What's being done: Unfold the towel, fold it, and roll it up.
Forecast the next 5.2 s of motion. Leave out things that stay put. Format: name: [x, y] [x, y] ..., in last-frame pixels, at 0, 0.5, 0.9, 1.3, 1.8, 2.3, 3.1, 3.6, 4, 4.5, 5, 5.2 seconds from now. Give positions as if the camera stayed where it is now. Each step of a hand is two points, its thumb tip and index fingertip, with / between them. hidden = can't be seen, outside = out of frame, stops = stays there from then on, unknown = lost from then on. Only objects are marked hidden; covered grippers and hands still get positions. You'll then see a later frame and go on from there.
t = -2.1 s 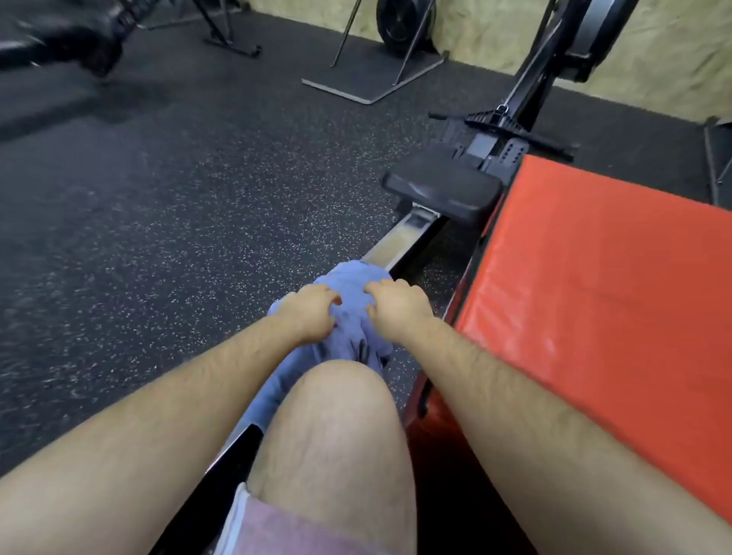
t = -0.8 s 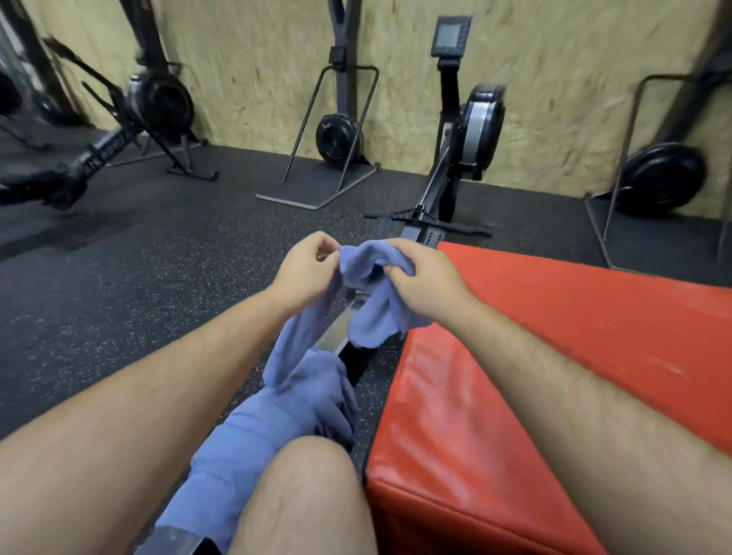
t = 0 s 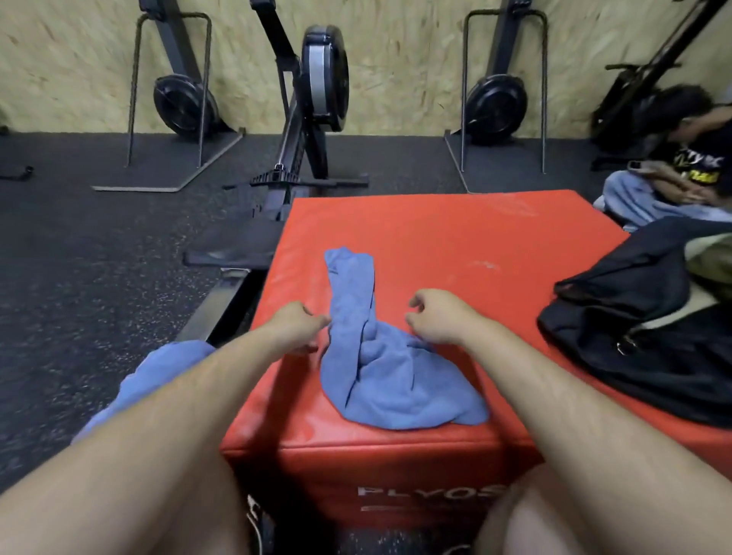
blue microfiber towel: [383, 360] [376, 348] [373, 325] [365, 338] [360, 333] [362, 295] [346, 193] [336, 210] [346, 242] [343, 170] [360, 304] [361, 307]
left hand: [329, 318]/[316, 322] [336, 288]/[322, 294] [300, 269]/[292, 277] [324, 294]/[321, 294] [310, 290]/[296, 295] [274, 234]/[272, 245] [219, 69]/[209, 58] [213, 119]/[205, 64] [240, 130]/[235, 132] [251, 137]/[258, 130] [283, 345]/[293, 338] [294, 342]/[303, 337]
right hand: [408, 317]/[410, 310] [378, 295]/[390, 303] [417, 303]/[419, 299] [393, 327]/[413, 342] [362, 307]/[372, 308] [417, 230]/[425, 245] [455, 118]/[441, 71] [489, 76]/[490, 22] [451, 134]/[445, 130] [451, 143]/[437, 137] [440, 342]/[439, 341] [435, 342]/[432, 332]

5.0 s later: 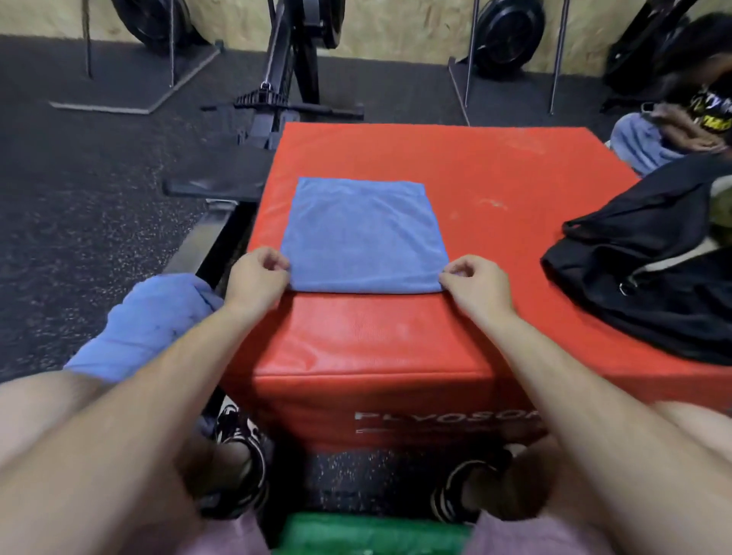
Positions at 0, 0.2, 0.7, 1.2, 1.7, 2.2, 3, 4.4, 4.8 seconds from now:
blue microfiber towel: [363, 238] [364, 241] [363, 245] [368, 305] [368, 306] [370, 290] [372, 278] [372, 103] [367, 264]
left hand: [280, 278]/[291, 272] [292, 275]/[301, 271] [359, 279]/[345, 250] [336, 252]/[336, 241] [312, 241]/[305, 239] [312, 212]/[309, 214] [305, 201]/[299, 205] [241, 38]/[246, 44] [269, 254]/[267, 257]
right hand: [444, 280]/[443, 279] [439, 280]/[437, 270] [378, 280]/[387, 251] [400, 263]/[402, 265] [420, 249]/[432, 245] [426, 220]/[435, 218] [434, 208]/[446, 209] [512, 57]/[505, 57] [470, 266]/[469, 264]

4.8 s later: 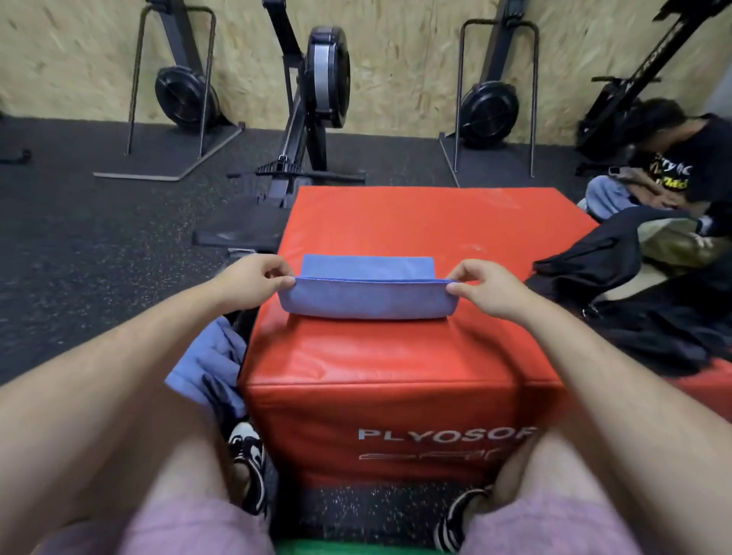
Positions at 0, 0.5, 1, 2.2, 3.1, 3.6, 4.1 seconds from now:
left hand: [290, 283]/[288, 285] [295, 279]/[293, 285] [308, 253]/[308, 260] [327, 273]/[322, 257] [349, 302]/[347, 296] [359, 346]/[360, 334] [346, 322]/[354, 314]
right hand: [452, 291]/[451, 289] [444, 289]/[444, 289] [431, 262]/[433, 264] [413, 277]/[421, 262] [397, 290]/[387, 280] [402, 350]/[395, 336] [413, 324]/[402, 318]

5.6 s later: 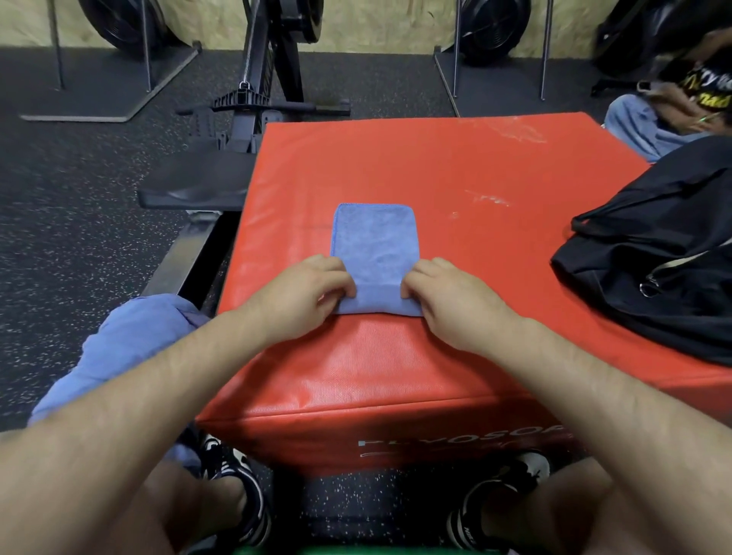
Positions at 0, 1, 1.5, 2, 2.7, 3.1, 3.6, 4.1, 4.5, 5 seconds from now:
blue microfiber towel: [376, 263] [374, 276] [372, 273] [374, 280] [376, 276] [380, 253] [361, 223] [326, 167] [296, 145] [288, 157]
left hand: [333, 295]/[349, 296] [344, 288]/[346, 284] [350, 309]/[351, 274] [348, 280]/[363, 264] [361, 277]/[364, 266] [372, 264]/[371, 237] [345, 244]/[353, 209] [325, 194]/[307, 156] [300, 148]/[282, 143] [286, 142]/[289, 146]
right hand: [425, 298]/[410, 298] [425, 288]/[400, 281] [408, 305]/[398, 281] [411, 281]/[398, 270] [400, 273]/[395, 265] [388, 269]/[390, 238] [376, 237]/[370, 210] [351, 193]/[366, 169] [300, 147]/[319, 134] [298, 147]/[291, 135]

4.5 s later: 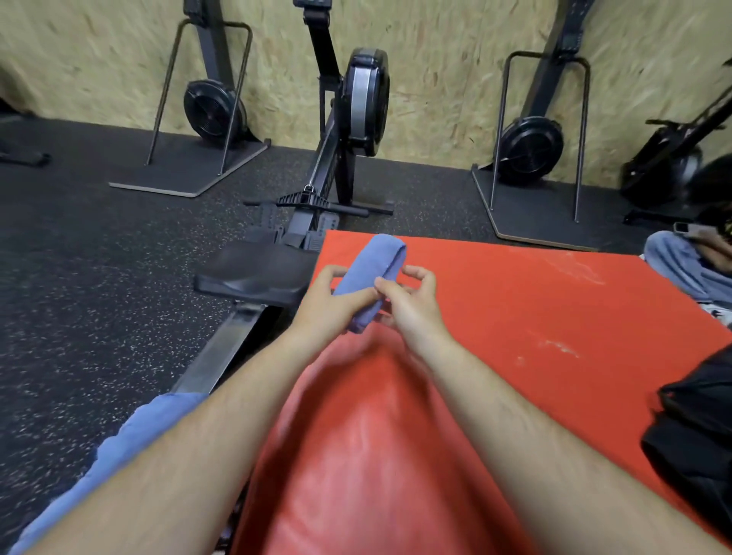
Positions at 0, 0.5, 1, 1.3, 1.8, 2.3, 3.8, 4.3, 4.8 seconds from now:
blue microfiber towel: [371, 280] [354, 281] stops
blue microfiber towel: hidden hidden hidden hidden hidden [130, 488] [134, 388] [347, 385] [420, 420]
left hand: [378, 288]/[358, 279] [358, 271]/[357, 271] [349, 276]/[348, 275] [346, 280]/[350, 288] [305, 300]/[307, 301] [103, 451]/[113, 428] [133, 329]/[97, 312] [347, 293]/[375, 274] [399, 378]/[389, 376]
right hand: [376, 285]/[394, 272] [367, 274]/[362, 263] [355, 280]/[361, 271] [358, 281]/[365, 271] [319, 307]/[319, 294] [130, 441]/[124, 418] [168, 280]/[166, 296] [377, 343]/[369, 320] [477, 392]/[491, 398]

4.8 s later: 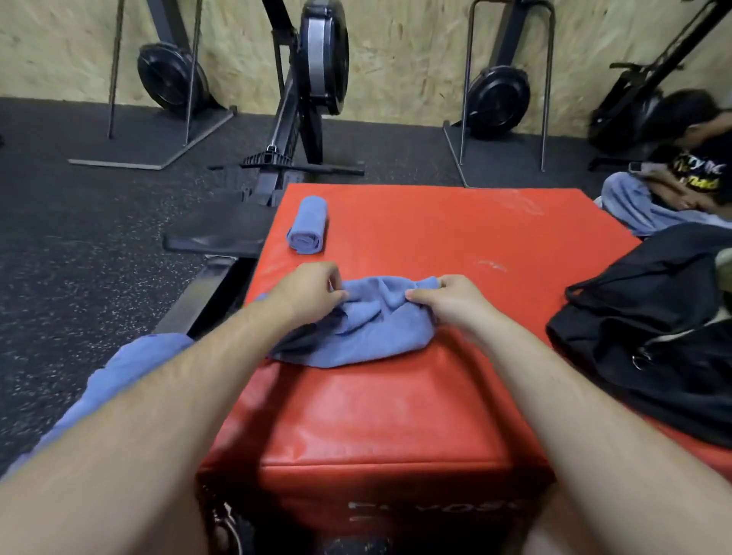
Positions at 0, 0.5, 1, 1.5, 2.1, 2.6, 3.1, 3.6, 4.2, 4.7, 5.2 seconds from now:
blue microfiber towel: [360, 323] [366, 320] [347, 285] [360, 235] [363, 207] [376, 241] [395, 178] [384, 301] [385, 331] [378, 345] [382, 365]
left hand: [342, 292]/[334, 291] [343, 286]/[335, 286] [278, 229]/[290, 226] [245, 117]/[254, 96] [219, 60]/[223, 55] [241, 103]/[245, 89] [284, 80]/[284, 88] [302, 279]/[300, 283] [330, 326]/[320, 329] [353, 387]/[352, 342] [354, 323]/[354, 298]
right hand: [406, 295]/[416, 299] [435, 299]/[442, 297] [455, 241]/[463, 240] [488, 134]/[487, 138] [492, 98]/[497, 89] [527, 111]/[522, 73] [531, 97]/[520, 99] [483, 299]/[476, 302] [457, 346]/[460, 351] [407, 384]/[413, 344] [415, 322]/[417, 297]

